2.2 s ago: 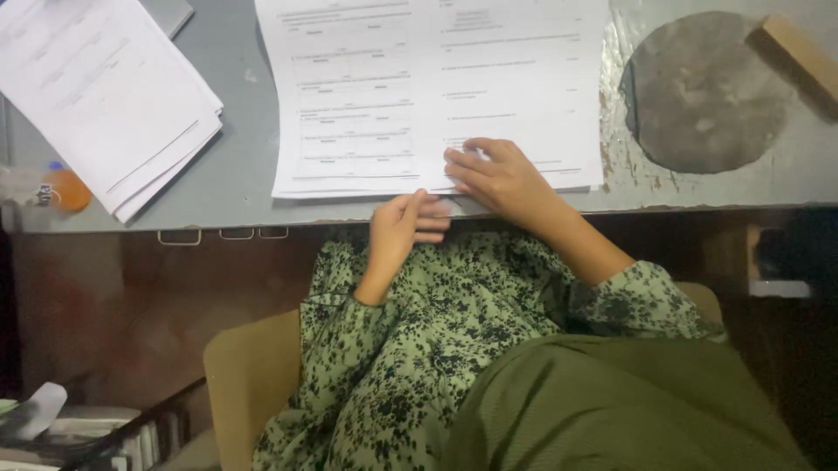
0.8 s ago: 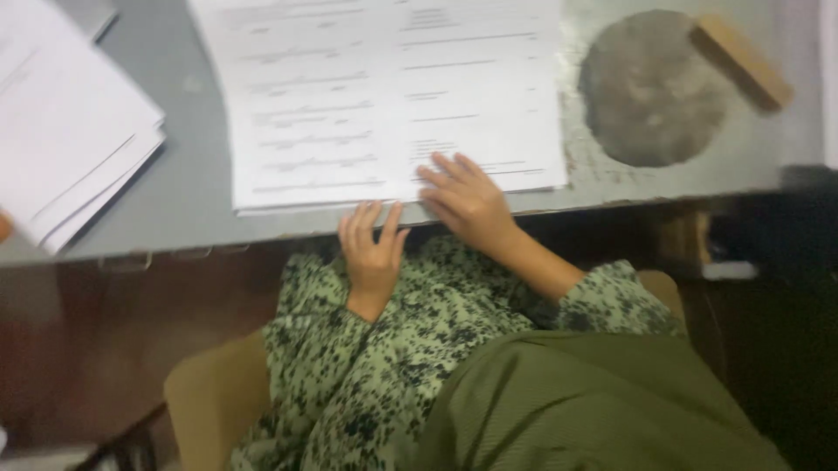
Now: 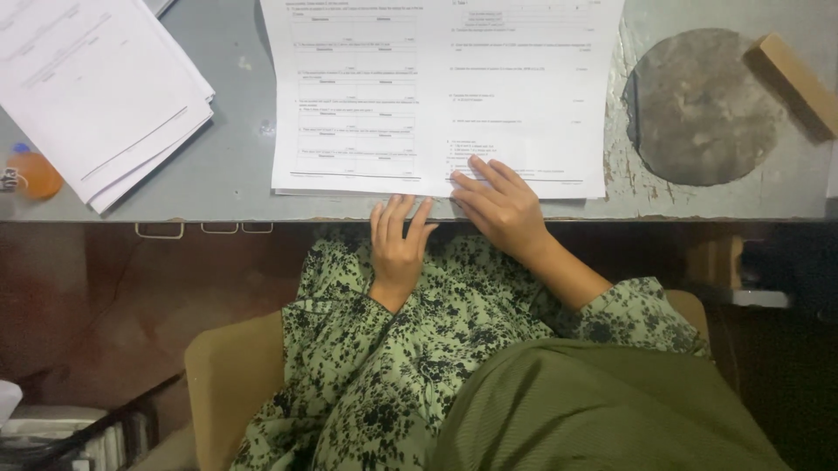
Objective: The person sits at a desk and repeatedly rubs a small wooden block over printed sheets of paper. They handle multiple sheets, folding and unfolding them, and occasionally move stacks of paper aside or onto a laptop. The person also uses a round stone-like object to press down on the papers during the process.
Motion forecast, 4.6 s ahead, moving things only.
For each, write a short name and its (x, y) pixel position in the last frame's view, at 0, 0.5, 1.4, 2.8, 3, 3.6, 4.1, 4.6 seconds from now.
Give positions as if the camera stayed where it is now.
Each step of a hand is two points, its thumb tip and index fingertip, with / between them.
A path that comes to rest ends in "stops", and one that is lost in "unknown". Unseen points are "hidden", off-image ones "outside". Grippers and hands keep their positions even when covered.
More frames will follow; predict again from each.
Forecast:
folded white printed sheets: (437, 86) (438, 80) (440, 134) (457, 92) (454, 90) (455, 90) (458, 83) (462, 85)
left hand: (435, 219)/(429, 200) (437, 219)/(430, 199) (410, 215)/(414, 218) (363, 78)/(350, 67) (361, 79)/(348, 68) (359, 79)/(346, 67) (361, 86)/(346, 67) (363, 92)/(348, 72)
right hand: (457, 195)/(455, 195) (458, 195)/(454, 193) (441, 246)/(417, 232) (417, 186)/(422, 126) (414, 185)/(422, 126) (414, 184)/(421, 125) (417, 183)/(421, 121) (426, 184)/(426, 121)

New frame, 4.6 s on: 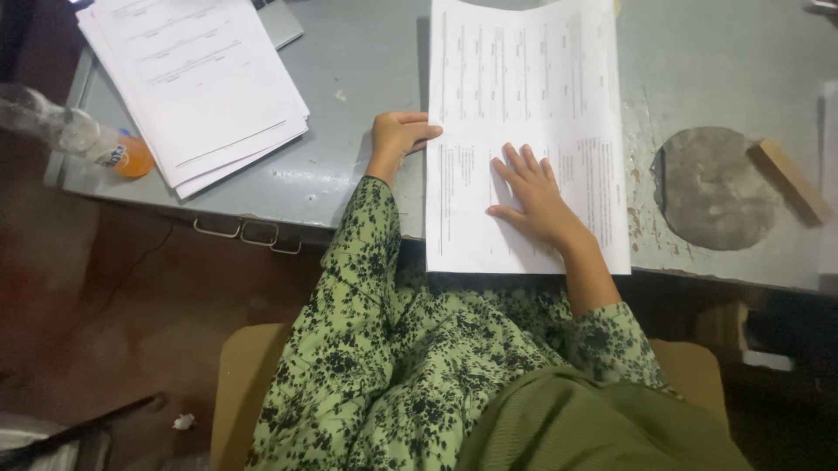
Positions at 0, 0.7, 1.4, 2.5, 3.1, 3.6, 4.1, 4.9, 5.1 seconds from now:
folded white printed sheets: (526, 137) (528, 135) (518, 111) (515, 114) stops
left hand: (440, 131)/(427, 115) (441, 133)/(427, 113) (433, 114)/(415, 95) (419, 128)/(416, 101) (423, 135)/(419, 102) (425, 132)/(418, 100) (423, 134)/(416, 99) (425, 110)/(418, 104) (427, 113)/(416, 105)
right hand: (484, 213)/(491, 162) (488, 210)/(491, 159) (442, 260)/(433, 230) (485, 226)/(476, 205) (467, 233)/(457, 219) (464, 236)/(451, 226) (464, 237)/(450, 226) (464, 251)/(449, 228) (462, 251)/(448, 228)

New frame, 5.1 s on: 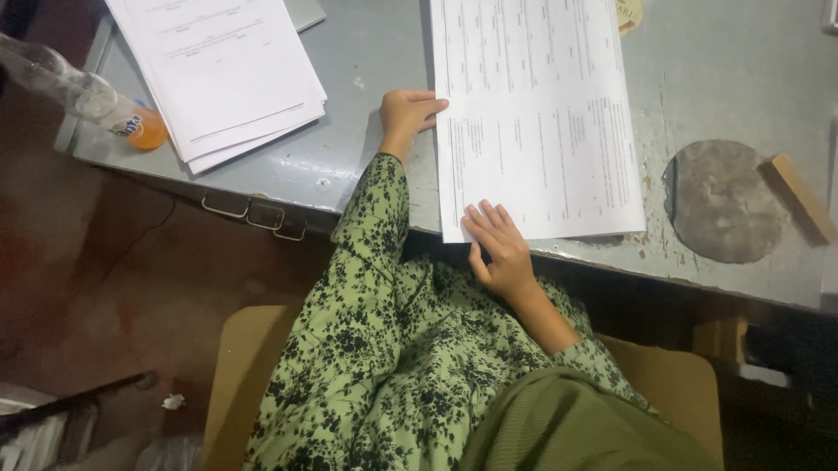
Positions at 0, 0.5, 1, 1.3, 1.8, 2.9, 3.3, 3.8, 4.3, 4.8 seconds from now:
folded white printed sheets: (533, 105) (538, 105) (529, 110) (532, 98) (534, 95) (520, 76) (507, 82) (512, 73) (500, 94) (499, 97)
small wooden block: (801, 198) (801, 198) (801, 198) (801, 198) (801, 198) (801, 198) (801, 198) (801, 198) (801, 198) (631, 187)
left hand: (448, 102)/(436, 95) (451, 105)/(437, 95) (451, 103)/(434, 91) (453, 100)/(436, 87) (454, 96)/(436, 83) (438, 62)/(429, 34) (551, 120)/(550, 99) (565, 125)/(556, 94) (557, 159)/(545, 117) (557, 172)/(544, 121)
right hand: (473, 243)/(461, 219) (459, 178)/(459, 149) (543, 116)/(552, 93) (602, 109)/(614, 88) (608, 102)/(620, 86) (587, 106)/(603, 88) (579, 114)/(598, 90) (550, 196)/(563, 174) (728, 206)/(746, 193) (603, 172)/(595, 163)

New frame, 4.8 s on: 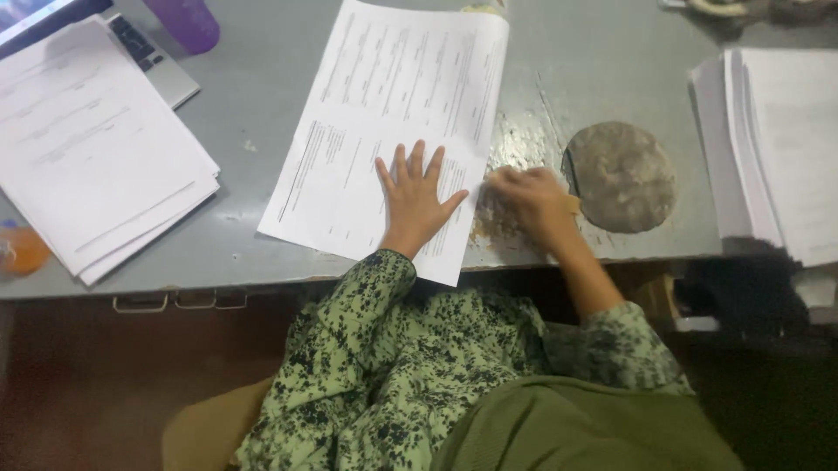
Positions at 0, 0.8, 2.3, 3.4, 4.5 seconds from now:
folded white printed sheets: (390, 137) (396, 132) (426, 170) (436, 183) (423, 233)
small wooden block: (534, 192) (538, 70) (612, 161) stops
left hand: (464, 194)/(439, 150) (456, 186)/(436, 146) (374, 298)/(389, 291) (380, 280)/(380, 265) (348, 282)/(344, 268)
right hand: (506, 185)/(497, 177) (523, 66)/(513, 64) (443, 279)/(460, 281) (412, 272)/(401, 257) (676, 238)/(700, 205)

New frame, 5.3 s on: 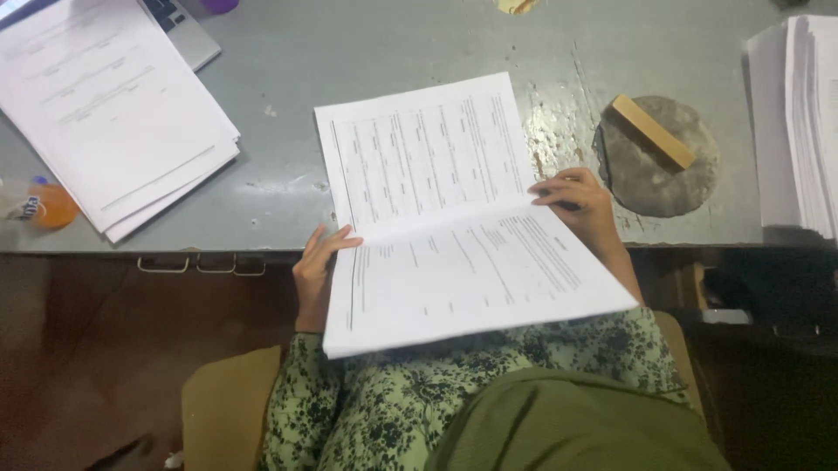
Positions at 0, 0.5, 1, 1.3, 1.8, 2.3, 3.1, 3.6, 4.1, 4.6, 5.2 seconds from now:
folded white printed sheets: (448, 220) (446, 224) (449, 163) (424, 146) (427, 154) (422, 160) (429, 142) (423, 127) (426, 127) (429, 139) (437, 133)
small wooden block: (652, 131) (652, 131) (652, 131) (652, 131) (652, 131) (652, 131) (652, 131) (652, 131) (652, 131) (652, 125) (468, 152)
left hand: (356, 252)/(360, 245) (358, 252)/(359, 244) (353, 236)/(343, 245) (356, 229)/(344, 235) (349, 228)/(336, 208) (492, 224)/(502, 196) (493, 225)/(502, 196) (458, 236)/(461, 193) (349, 212)/(327, 175) (427, 244)/(413, 203) (456, 248)/(439, 210)
right hand: (537, 206)/(535, 202) (533, 217)/(528, 211) (528, 206)/(544, 202) (521, 198)/(542, 201) (525, 193)/(541, 200) (523, 197)/(540, 199) (515, 236)/(503, 202) (491, 243)/(485, 202) (488, 237)/(486, 200) (626, 123)/(644, 124) (448, 152)/(452, 118)

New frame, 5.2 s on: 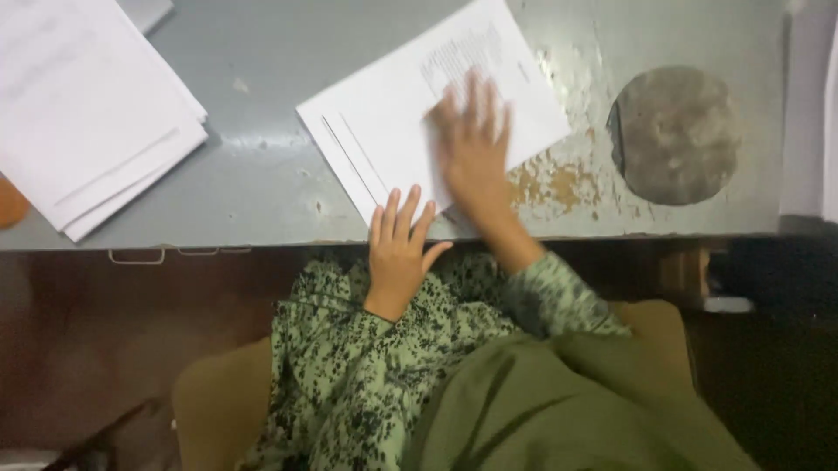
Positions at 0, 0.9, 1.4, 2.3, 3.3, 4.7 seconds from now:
folded white printed sheets: (429, 115) (434, 107) (383, 125) (372, 131) (377, 130) (390, 169)
small wooden block: (465, 137) (606, 72) (495, 118) (451, 108) (576, 205) (567, 81)
left hand: (450, 244)/(432, 205) (454, 239)/(434, 197) (412, 190)/(417, 161) (439, 166)/(433, 130) (456, 184)/(459, 159) (458, 266)/(448, 200)
right hand: (442, 137)/(447, 98) (571, 52)/(624, 20) (465, 88)/(489, 49) (448, 113)/(448, 101) (534, 189)/(558, 191) (535, 42)/(546, 23)

